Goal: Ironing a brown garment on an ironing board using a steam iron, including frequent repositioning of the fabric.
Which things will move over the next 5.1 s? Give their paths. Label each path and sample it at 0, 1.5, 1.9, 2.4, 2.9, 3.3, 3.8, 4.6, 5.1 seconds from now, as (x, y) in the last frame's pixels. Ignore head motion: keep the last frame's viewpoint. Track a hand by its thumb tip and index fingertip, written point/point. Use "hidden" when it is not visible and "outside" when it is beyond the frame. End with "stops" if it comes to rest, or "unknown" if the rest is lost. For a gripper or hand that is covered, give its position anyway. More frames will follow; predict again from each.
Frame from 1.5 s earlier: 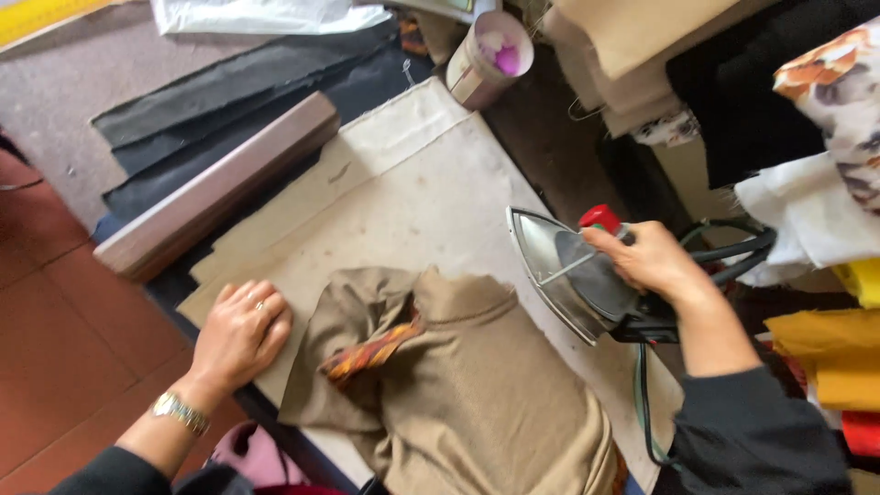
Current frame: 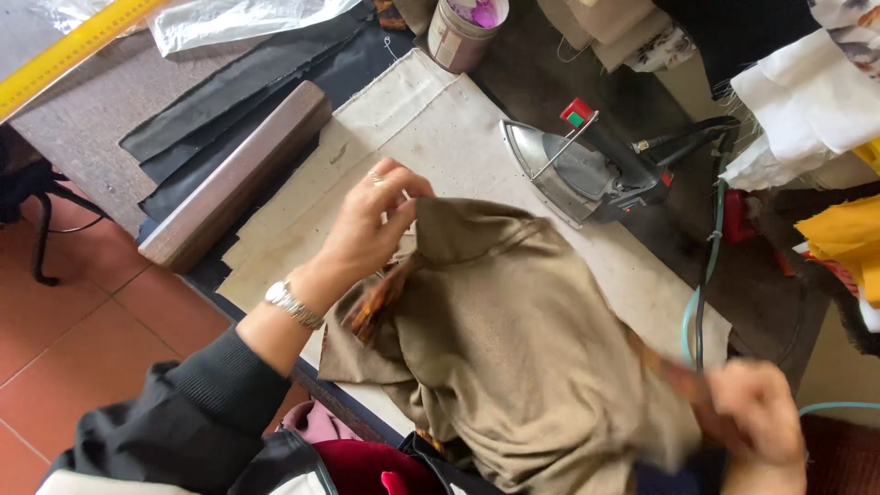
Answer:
brown garment with orange patterned trim: (509, 344) (478, 336) (483, 326) (485, 321) (472, 318) (470, 310) (468, 311) (452, 301) (469, 289)
left hand: (408, 203)/(429, 199) (471, 247)/(452, 249) (389, 259)/(384, 260) (461, 208)/(451, 203) (445, 274)/(428, 270) (384, 260)/(371, 275) (447, 242)/(432, 239) (447, 202)/(430, 228) (440, 200)/(423, 230)
right hand: (732, 401)/(748, 436) (608, 353)/(614, 353) (630, 284)/(611, 302) (557, 254)/(553, 271) (508, 345)/(529, 254) (572, 318)/(560, 268) (602, 306)/(604, 282) (478, 286)/(494, 209) (612, 156)/(637, 121)

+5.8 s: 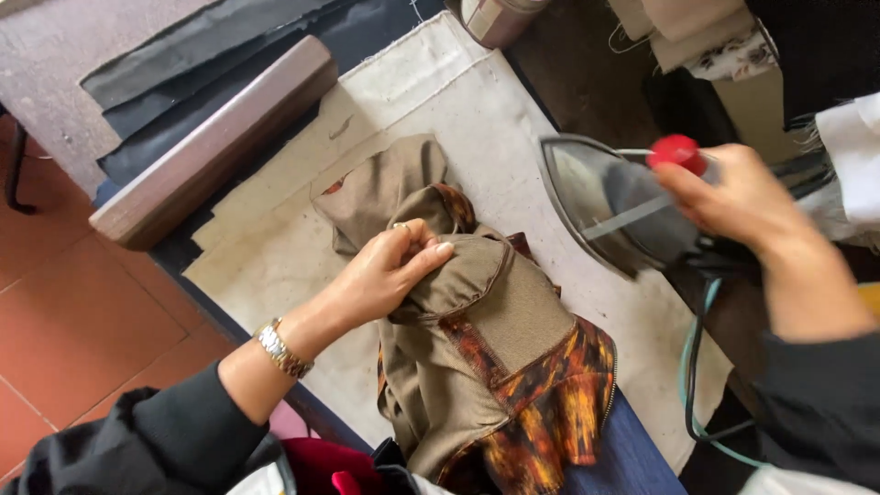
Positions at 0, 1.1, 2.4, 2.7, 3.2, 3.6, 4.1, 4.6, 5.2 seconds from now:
steam iron with red button: (643, 209) (618, 242) (614, 189) stops
brown garment with orange patterned trim: (467, 327) (462, 332) (467, 339) (469, 356) (471, 346) (476, 343) (477, 346) (483, 349) (470, 366)
left hand: (449, 246)/(425, 265) (209, 250)/(217, 277) (410, 326)/(423, 317) (386, 421)/(392, 416) (434, 258)/(437, 227) (452, 466)/(419, 393) (478, 456)/(438, 436) (425, 321)/(430, 299) (392, 366)/(413, 355)
right hand: (654, 167)/(693, 206) (600, 191)/(669, 211) (637, 351)/(628, 333) (633, 402)/(609, 402) (602, 286)/(569, 279) (570, 308)/(574, 335) (591, 328)/(564, 325) (601, 328)/(604, 315) (493, 333)/(492, 252)

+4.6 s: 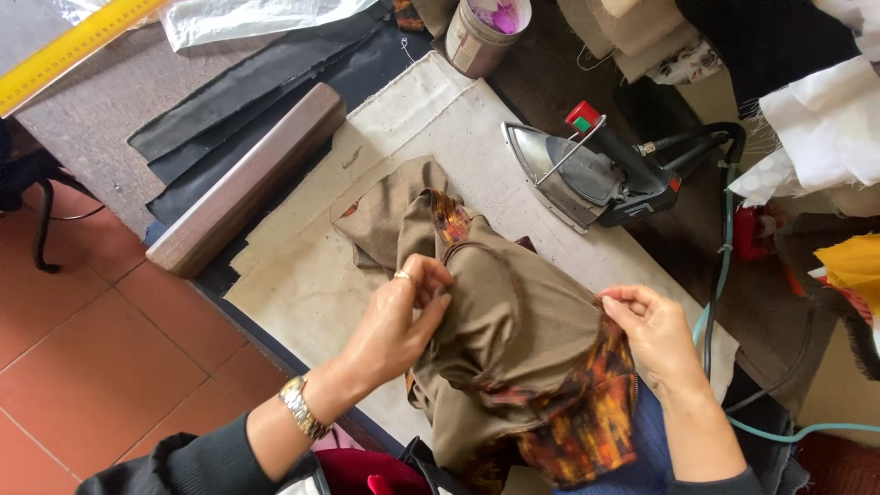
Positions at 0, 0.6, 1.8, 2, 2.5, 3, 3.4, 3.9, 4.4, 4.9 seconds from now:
steam iron with red button: (591, 170) (591, 170) (591, 170) (591, 170) (584, 169) (628, 208) (597, 304) (530, 251) (546, 272) (596, 169)
brown garment with orange patterned trim: (498, 327) (488, 331) (486, 340) (498, 329) (492, 302) (486, 315) (467, 333) (477, 351) stops
left hand: (445, 303)/(448, 284) (420, 345)/(438, 334) (454, 308)/(444, 309) (430, 302)/(427, 309) (423, 289)/(421, 304) (438, 308)/(421, 323) (433, 326)/(417, 339) (378, 318)/(386, 314) (330, 320)/(333, 325) (244, 330)/(251, 333)
right hand: (601, 302)/(603, 291) (505, 298)/(496, 237) (488, 297)/(474, 237) (593, 218)/(589, 167) (584, 136)/(589, 153) (630, 151)/(673, 193) (589, 264)/(610, 281) (493, 194)/(555, 221) (512, 214)/(561, 241) (585, 106)/(612, 145)

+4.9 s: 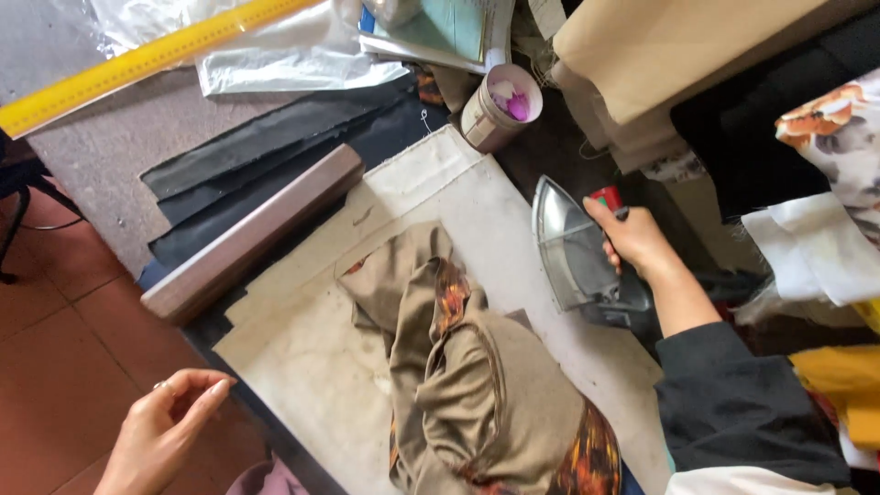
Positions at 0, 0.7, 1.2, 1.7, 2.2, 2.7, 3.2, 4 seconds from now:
brown garment with orange patterned trim: (474, 378) (474, 378) (487, 420) (474, 417) (474, 418) (485, 411) (492, 412) (477, 406)
left hand: (224, 389)/(230, 391) (390, 375)/(387, 376) (413, 406)/(409, 404) (412, 423)/(411, 398) (453, 333)/(443, 341) (510, 288)/(496, 284) (456, 366)/(437, 351) (460, 298)/(444, 299)
right hand: (585, 201)/(607, 240) (674, 330)/(664, 316) outside outside outside outside (589, 384)/(572, 361) (549, 379)/(547, 324)

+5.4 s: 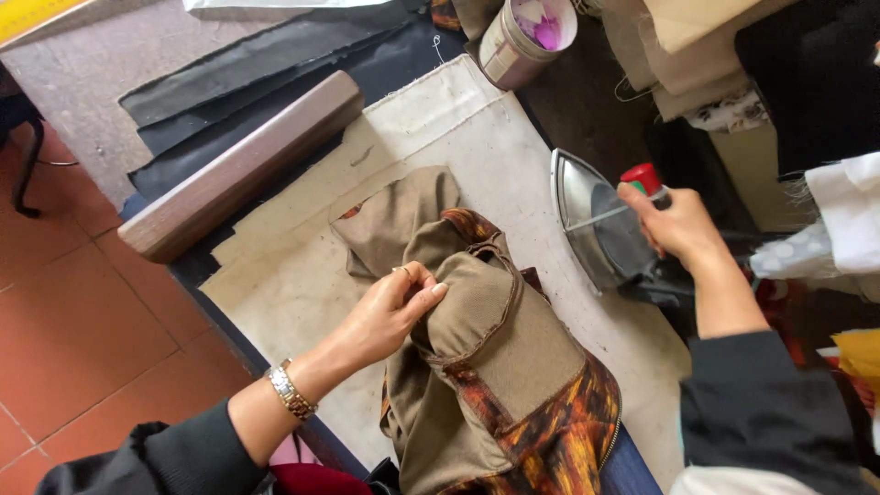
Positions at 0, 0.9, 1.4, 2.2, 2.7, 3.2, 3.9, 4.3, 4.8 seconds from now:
steam iron with red button: (622, 231) (615, 278) (649, 249) (661, 258) stops
brown garment with orange patterned trim: (481, 344) (481, 349) (481, 349) (478, 349) (478, 359) (452, 324) (389, 305) (511, 271) (515, 224)
left hand: (442, 285)/(429, 302) (243, 313)/(239, 321) (273, 333)/(271, 336) (455, 493)/(457, 474) (447, 466)/(461, 455) (396, 405)/(435, 333) (425, 251)/(412, 200) outside outside
right hand: (619, 188)/(647, 228) (602, 215)/(664, 252) (657, 188)/(665, 227) (633, 447)/(612, 416) (640, 404)/(627, 383) (603, 296)/(592, 278) (412, 269)/(403, 264) (447, 209)/(430, 207) (508, 181)/(483, 178)

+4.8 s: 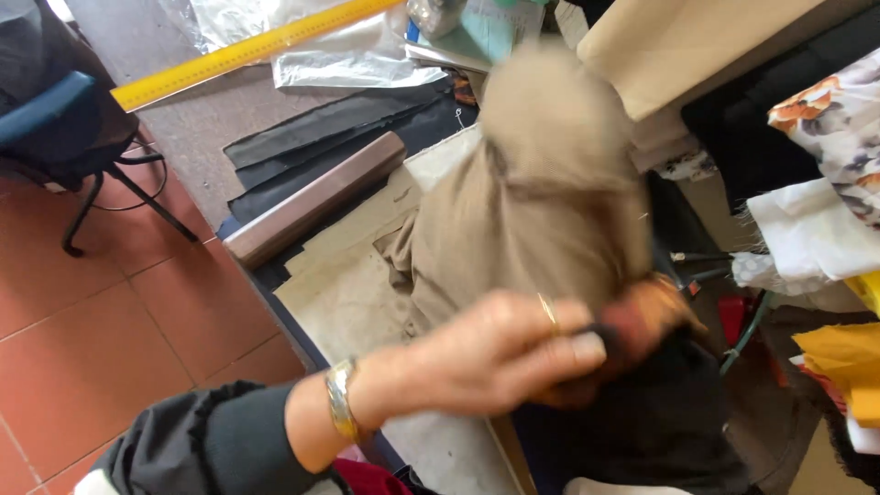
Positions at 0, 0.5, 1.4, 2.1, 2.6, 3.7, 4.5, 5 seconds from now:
brown garment with orange patterned trim: (529, 234) (405, 277) (402, 292) (394, 285) (396, 294) (403, 292) hidden hidden
left hand: (593, 353)/(552, 368) (344, 229)/(338, 227) (414, 258)/(402, 256) (395, 235)/(388, 230) (415, 283)/(419, 247) (436, 280)/(448, 273) unknown
right hand: (517, 214)/(497, 213) (479, 224)/(473, 219) (444, 271)/(445, 264) (428, 251)/(426, 251) (438, 268)/(435, 266) (502, 252)/(501, 265) unknown

